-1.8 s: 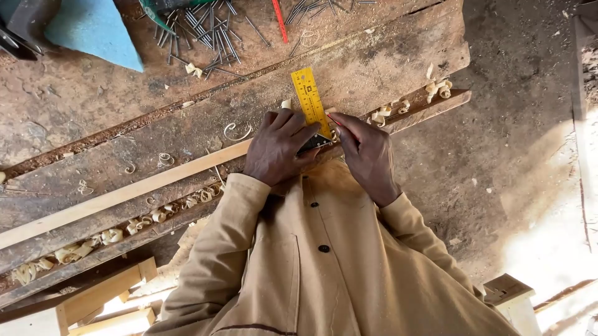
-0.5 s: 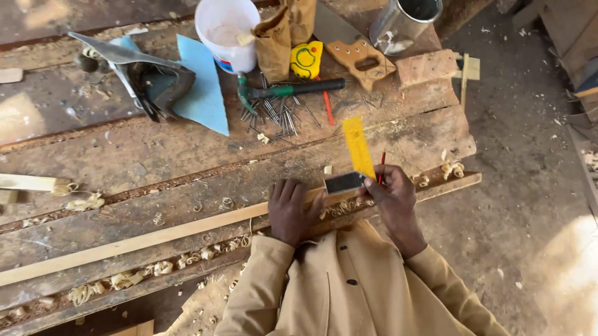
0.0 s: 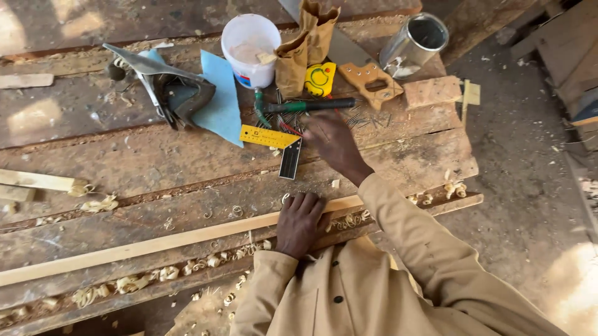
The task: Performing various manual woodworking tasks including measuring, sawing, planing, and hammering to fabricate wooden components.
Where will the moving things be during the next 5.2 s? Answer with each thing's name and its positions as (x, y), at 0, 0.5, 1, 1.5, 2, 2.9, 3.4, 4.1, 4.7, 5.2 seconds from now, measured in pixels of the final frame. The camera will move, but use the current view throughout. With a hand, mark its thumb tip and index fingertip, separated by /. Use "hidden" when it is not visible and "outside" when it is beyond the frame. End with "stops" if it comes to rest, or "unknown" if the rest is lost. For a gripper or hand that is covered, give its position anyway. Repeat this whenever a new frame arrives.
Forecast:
long thin wooden strip: (182, 240) (223, 215) (262, 193) (328, 161) (378, 141) (408, 137) (401, 137) (379, 141) stops
hand saw with wooden handle: (350, 58) (350, 50) (473, 117) outside outside outside outside (582, 119) outside (597, 79)
left hand: (329, 214)/(324, 202) (340, 193)/(337, 184) (385, 169)/(381, 165) (442, 133)/(450, 120) (460, 114)/(475, 90) (479, 111)/(497, 92) (479, 114)/(495, 94) (474, 112)/(488, 82) (473, 111)/(464, 76) (479, 112)/(466, 74)
right hand: (303, 134)/(302, 119) (373, 111)/(377, 93) (496, 183)/(507, 179) outside outside outside/(591, 191) outside/(585, 183) (597, 181)/(590, 170) (580, 138)/(568, 121) (568, 111)/(558, 97)

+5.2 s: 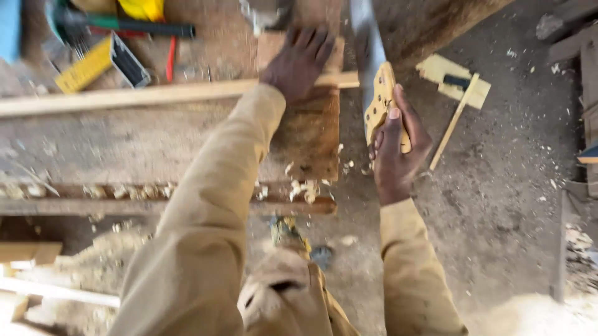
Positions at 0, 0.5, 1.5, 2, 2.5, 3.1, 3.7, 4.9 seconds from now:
long thin wooden strip: (159, 95) (154, 91) (151, 97) (173, 94) (183, 97) (178, 94) (191, 96) (177, 100)
hand saw with wooden handle: (374, 56) (371, 98) (373, 154) (372, 137) (379, 103) (383, 75) (379, 109) (375, 70)
left hand: (341, 94)/(330, 33) (341, 92)/(333, 36) (339, 92)/(330, 36) (341, 93)/(331, 35) (343, 99)/(333, 42) (339, 89)/(332, 34) (341, 95)/(333, 41) (327, 90)/(318, 34)
right hand: (395, 112)/(396, 89) (387, 169)/(391, 149) (389, 261)/(394, 238) (381, 219)/(383, 197) (384, 171)/(386, 147) (382, 146)/(385, 119) (382, 183)/(381, 158) (396, 119)/(399, 96)

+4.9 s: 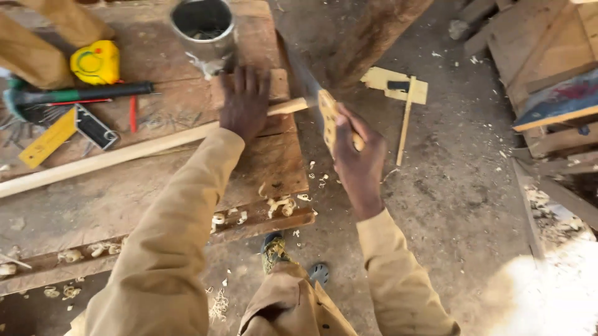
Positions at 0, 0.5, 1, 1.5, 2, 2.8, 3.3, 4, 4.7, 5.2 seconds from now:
long thin wooden strip: (149, 147) (147, 141) (156, 139) (153, 140) (153, 140) (156, 149) (156, 138) (135, 146) (135, 145) (145, 141)
hand saw with wooden handle: (313, 89) (335, 158) (333, 135) (323, 97) (328, 123) (332, 115) (325, 132) (325, 152) (327, 147) (329, 159)
left hand: (283, 113)/(265, 69) (290, 114)/(271, 70) (290, 109)/(270, 73) (290, 112)/(275, 73) (293, 109)/(273, 73) (300, 126)/(286, 85) (284, 114)/(262, 69) (282, 115)/(256, 75) stops
right hand: (339, 123)/(338, 105) (373, 238)/(372, 214) (366, 203)/(361, 182) (354, 154)/(349, 133) (354, 181)/(349, 162) (359, 150)/(361, 129) (361, 196)/(363, 174) (367, 229)/(364, 208) (359, 219)/(355, 206) (361, 239)/(360, 222)

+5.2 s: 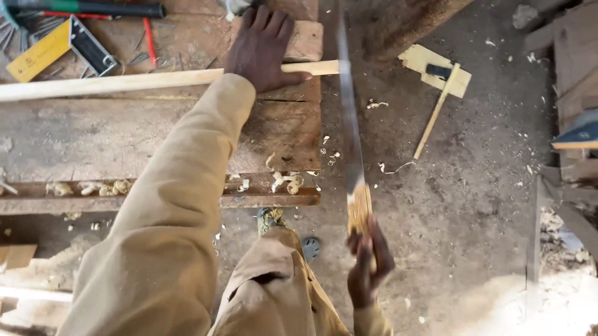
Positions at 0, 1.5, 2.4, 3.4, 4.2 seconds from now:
long thin wooden strip: (145, 81) outside outside (122, 65) (147, 58)
hand saw with wooden handle: (352, 145) outside outside stops
metal hand plane: hidden outside outside outside (346, 31)
left hand: (310, 79)/(287, 23) (244, 31)/outside (247, 33)/outside (300, 47)/(287, 5) (305, 31)/(287, 8)
right hand: (368, 241)/(371, 222) outside outside (474, 53)/(444, 33) (389, 73)/(380, 59)

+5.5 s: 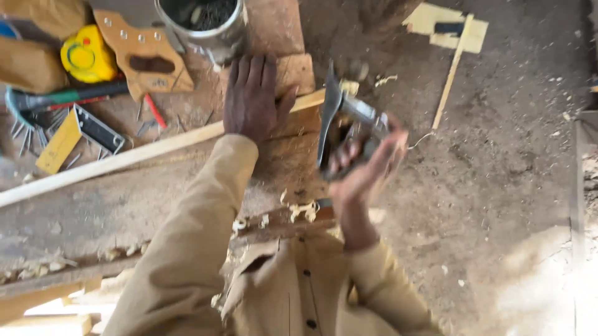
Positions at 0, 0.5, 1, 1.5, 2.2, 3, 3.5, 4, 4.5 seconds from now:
long thin wooden strip: (154, 149) (157, 143) (124, 151) outside stops
metal hand plane: (348, 119) (376, 110) (415, 284) (406, 306) outside outside stops
left hand: (296, 83)/(271, 62) (296, 84)/(273, 55) (293, 89)/(272, 65) (262, 207)/(259, 188) (43, 307)/(48, 297) (23, 265)/(23, 264) (22, 263)/(29, 266) (17, 265)/(26, 267) (26, 260)/(33, 265)
right hand: (394, 143)/(381, 115) (428, 100)/(399, 112) (439, 274)/(420, 274) outside/(428, 297) outside (31, 122)/(24, 100) (65, 120)/(72, 113) (49, 109)/(66, 104) (48, 119)/(19, 116)

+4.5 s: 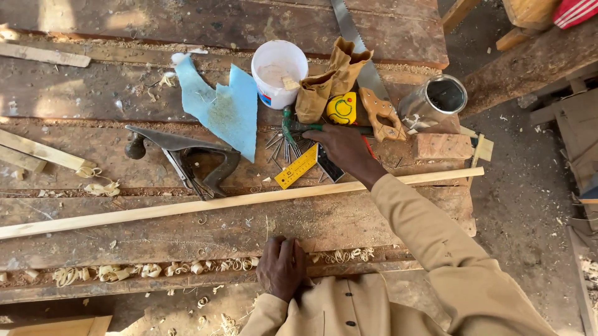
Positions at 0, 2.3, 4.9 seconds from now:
long thin wooden strip: (234, 201) (279, 261) outside
left hand: (295, 240)/(293, 247) outside unknown
right hand: (325, 139)/(305, 134) (455, 300)/(450, 297) outside

